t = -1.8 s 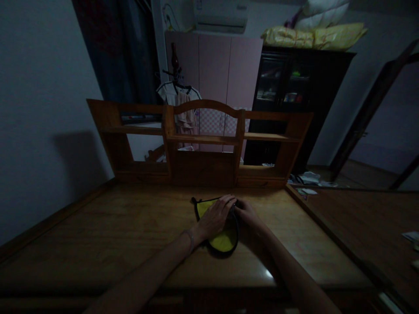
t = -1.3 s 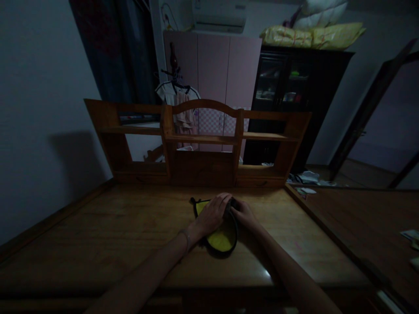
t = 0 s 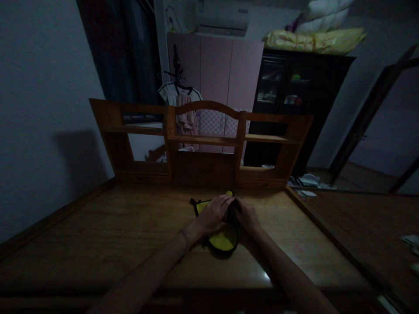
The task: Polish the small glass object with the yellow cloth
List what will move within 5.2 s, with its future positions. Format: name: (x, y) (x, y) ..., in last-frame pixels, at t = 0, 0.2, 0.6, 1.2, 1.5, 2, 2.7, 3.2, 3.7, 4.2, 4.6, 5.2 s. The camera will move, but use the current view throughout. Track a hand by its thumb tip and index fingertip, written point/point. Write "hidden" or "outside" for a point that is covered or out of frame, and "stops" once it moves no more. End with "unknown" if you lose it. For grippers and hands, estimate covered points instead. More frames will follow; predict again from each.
left hand: (229, 222)/(235, 200) (227, 217)/(236, 200) (225, 211)/(238, 201) (225, 218)/(236, 198) (225, 217)/(237, 199) (226, 219)/(235, 198) stops

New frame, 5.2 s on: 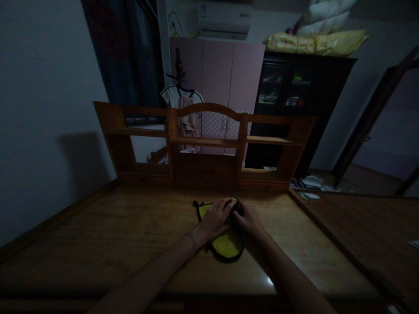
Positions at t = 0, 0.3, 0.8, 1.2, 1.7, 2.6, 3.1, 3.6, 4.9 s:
left hand: (231, 222)/(237, 203) (231, 223)/(237, 203) (230, 222)/(237, 202) (231, 221)/(235, 200) (228, 221)/(236, 201) (237, 225)/(236, 202) (233, 221)/(234, 200) (233, 222)/(235, 200) (223, 216)/(233, 198)

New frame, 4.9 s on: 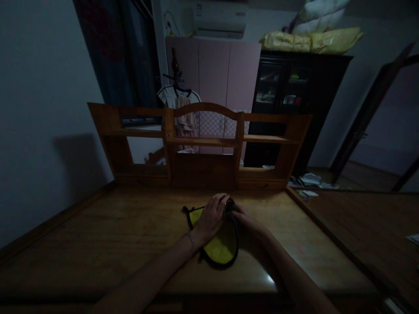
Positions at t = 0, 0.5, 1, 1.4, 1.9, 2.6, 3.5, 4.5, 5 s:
yellow cloth with dark trim: (217, 241) (217, 241) (217, 241) (224, 238) stops
left hand: (221, 216)/(230, 197) (220, 216)/(234, 200) (225, 215)/(234, 197) (232, 220)/(235, 198) stops

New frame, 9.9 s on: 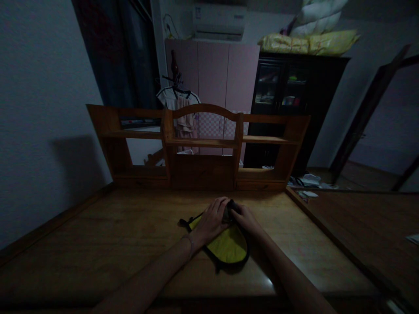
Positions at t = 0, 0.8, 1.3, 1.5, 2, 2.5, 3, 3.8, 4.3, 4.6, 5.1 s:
yellow cloth with dark trim: (224, 241) (224, 241) (224, 240) (224, 242) (224, 242) (224, 241) (224, 242) (223, 242) (206, 219) (208, 226) (219, 236)

